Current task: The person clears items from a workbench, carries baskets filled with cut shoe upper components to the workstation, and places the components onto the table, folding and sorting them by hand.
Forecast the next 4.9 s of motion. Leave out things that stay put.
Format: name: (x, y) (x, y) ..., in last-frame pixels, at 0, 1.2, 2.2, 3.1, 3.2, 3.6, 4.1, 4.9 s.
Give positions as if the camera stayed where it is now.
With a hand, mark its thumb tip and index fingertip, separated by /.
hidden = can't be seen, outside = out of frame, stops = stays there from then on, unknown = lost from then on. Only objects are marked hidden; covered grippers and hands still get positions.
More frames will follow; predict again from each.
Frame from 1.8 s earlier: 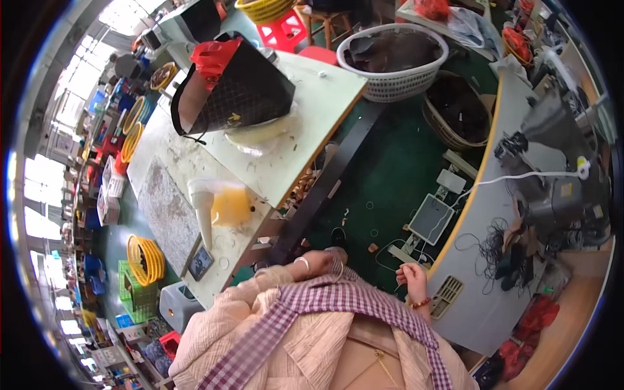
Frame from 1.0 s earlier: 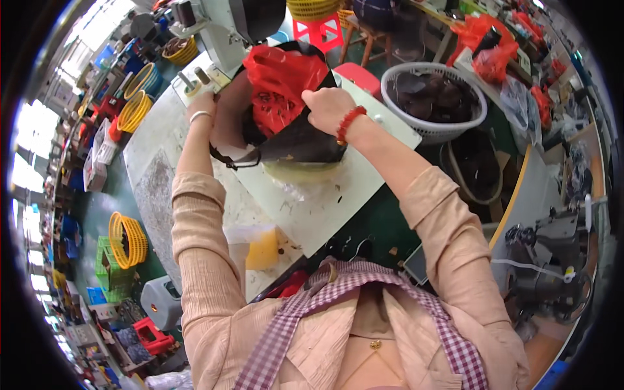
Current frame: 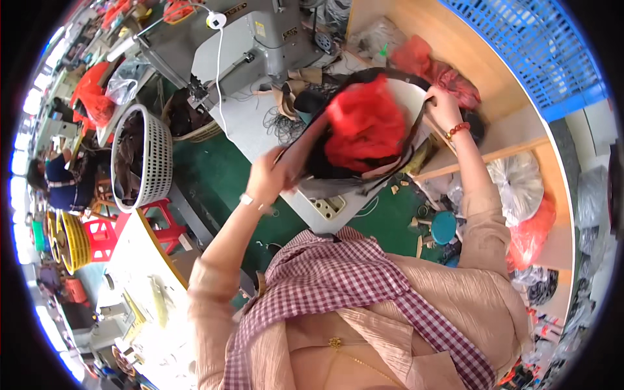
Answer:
black tote bag with red plastic inside: (356, 134) (335, 97) (335, 97) (363, 77) (350, 76) (349, 87) (349, 87) hidden
pale green vegetable in clear plastic bag: (156, 300) (156, 300) (239, 201) (289, 144) (289, 144) (289, 144) (289, 144) hidden
clear jar with metal lid: (110, 289) (110, 289) (130, 255) (369, 170) (369, 161) (361, 144) (297, 140) hidden
left hand: (284, 163)/(289, 148) (126, 290)/(111, 296) (142, 272)/(143, 274) (340, 195)/(337, 194) (342, 186)/(339, 187) (361, 159)/(356, 158) (235, 183)/(235, 175) (129, 220)/(132, 220)
right hand: (429, 98)/(429, 96) (163, 265)/(151, 261) (267, 221)/(269, 206) (357, 115)/(356, 112) (351, 108)/(350, 106) (408, 146)/(408, 135) (268, 165)/(265, 165) (161, 110)/(163, 108)

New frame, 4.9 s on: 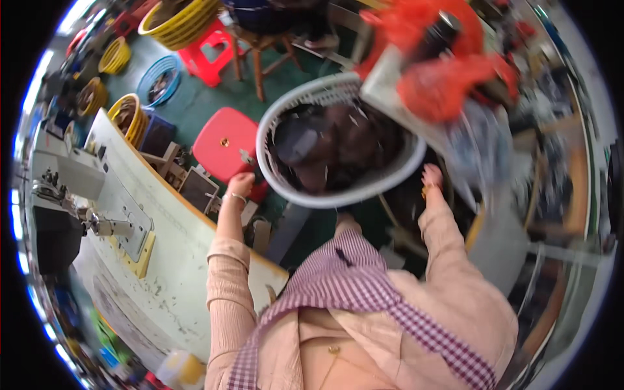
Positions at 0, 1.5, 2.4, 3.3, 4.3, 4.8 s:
white plastic basket of shoe uppers: (339, 141) (348, 181) (362, 209) (338, 234) (202, 270) (153, 321)
left hand: (253, 177)/(255, 177) (264, 190)/(261, 189) (271, 135)/(264, 137) (87, 182)/(95, 173) (119, 311)/(119, 301) (100, 333)/(101, 330)
right hand: (423, 165)/(425, 164) (428, 167)/(430, 170) (455, 253)/(454, 255) (525, 227)/(516, 222) (391, 199)/(396, 210) (214, 374)/(231, 380)

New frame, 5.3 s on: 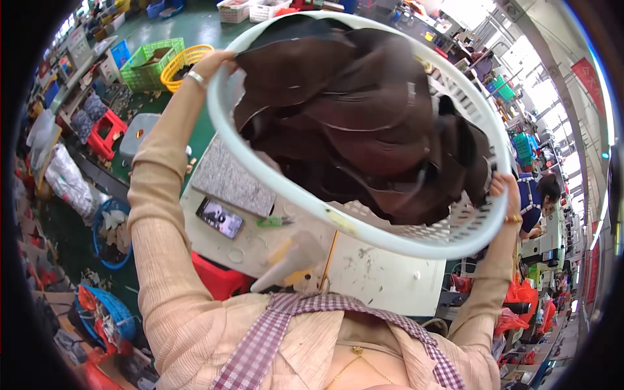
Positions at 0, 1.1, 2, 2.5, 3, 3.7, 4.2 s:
white plastic basket of shoe uppers: (359, 132) (360, 115) stops
beige basket of shoe uppers: hidden (445, 348) (424, 346) (424, 342) (415, 340) (414, 336) (430, 340)
left hand: (234, 54)/(235, 59) (483, 128)/(478, 111) (402, 324)/(400, 323) (380, 323)/(379, 323) (411, 325)/(409, 321) (421, 310)/(418, 309) (445, 316)/(442, 311)
right hand: (502, 172)/(502, 179) (418, 344)/(414, 344) (397, 353)/(398, 356) (400, 339)/(399, 342) (419, 371)/(416, 374) (413, 364)/(406, 366) (425, 375)/(418, 376)

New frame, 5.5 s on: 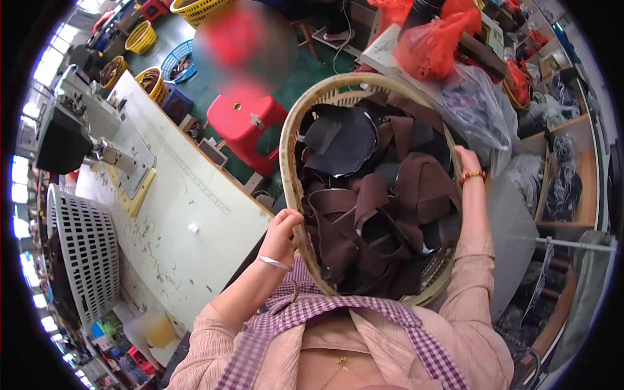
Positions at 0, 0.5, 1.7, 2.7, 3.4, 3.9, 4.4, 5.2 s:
beige basket of shoe uppers: (372, 190) (407, 137) (213, 155) (208, 266) (223, 341) (233, 355) outside outside
left hand: (300, 218)/(299, 217) (295, 342)/(296, 324) (132, 366)/(125, 359) (109, 280)/(101, 263) (105, 281)/(100, 268) (118, 287)/(116, 277) (168, 363)/(168, 356) outside
right hand: (454, 147)/(453, 150) (501, 73)/(491, 75) (165, 103)/(175, 96) (330, 356)/(329, 340) outside outside outside outside

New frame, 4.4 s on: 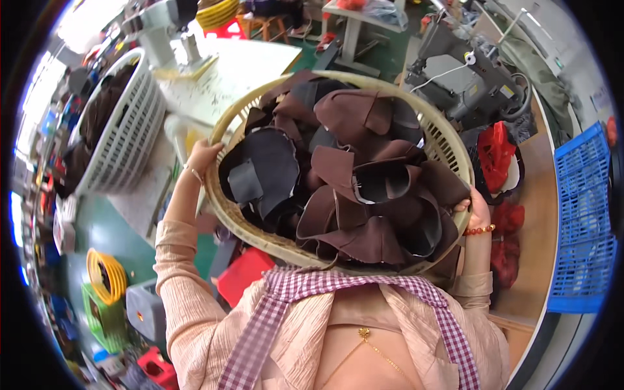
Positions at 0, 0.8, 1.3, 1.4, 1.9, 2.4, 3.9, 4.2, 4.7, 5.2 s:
beige basket of shoe uppers: (339, 174) (314, 235) (315, 248) (324, 229) (273, 151) (176, 82) (142, 142) (152, 143) (136, 138) (136, 138)
brown fabric shoe upper: (361, 117) (361, 117) (361, 117) (361, 117) (361, 117) (361, 117) (361, 117) (361, 117) (147, 136) (132, 127)
left hand: (222, 143)/(221, 145) (225, 302)/(225, 307) (267, 347)/(264, 347) (282, 355)/(280, 356) outside (165, 385)/(167, 384) (127, 195)/(128, 198) (144, 190)/(148, 195) (127, 180)/(126, 179) (130, 131)/(126, 125)
right hand: (466, 182)/(460, 183) (413, 136)/(414, 143) (324, 142)/(328, 145) (310, 149)/(314, 151) (214, 146)/(215, 146) (159, 87)/(160, 87) (173, 99)/(174, 101) (182, 100)/(186, 100) (152, 145)/(144, 137) (140, 123)/(135, 123)

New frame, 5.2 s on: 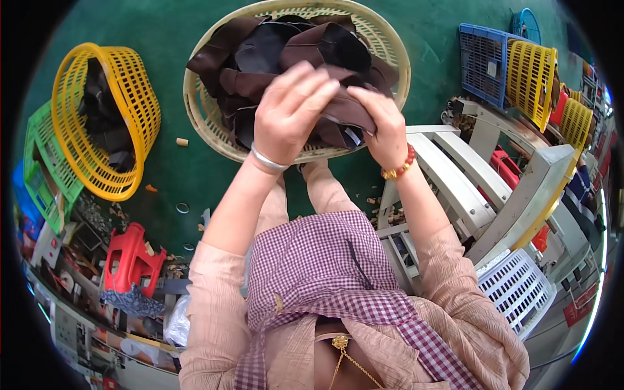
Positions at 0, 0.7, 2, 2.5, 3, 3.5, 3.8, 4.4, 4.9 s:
brown fabric shoe upper: (336, 105) (329, 164) (314, 197) (303, 201) (283, 207) (251, 192) (254, 199) (298, 141) (354, 118)
left hand: (318, 108)/(333, 84) (285, 121)/(286, 109) (298, 217)/(287, 184) (264, 236)/(246, 187) (266, 226)/(251, 173) (205, 207)/(205, 183) (211, 213)/(211, 187) (259, 135)/(255, 118) (299, 63)/(295, 47)
right hand: (362, 116)/(354, 92) (358, 163)/(347, 149) (355, 168)/(348, 161) (340, 144)/(330, 144) (300, 171)/(289, 169) (311, 205)/(307, 199) (319, 208)/(317, 197) (345, 167)/(342, 157) (376, 141)/(374, 136)

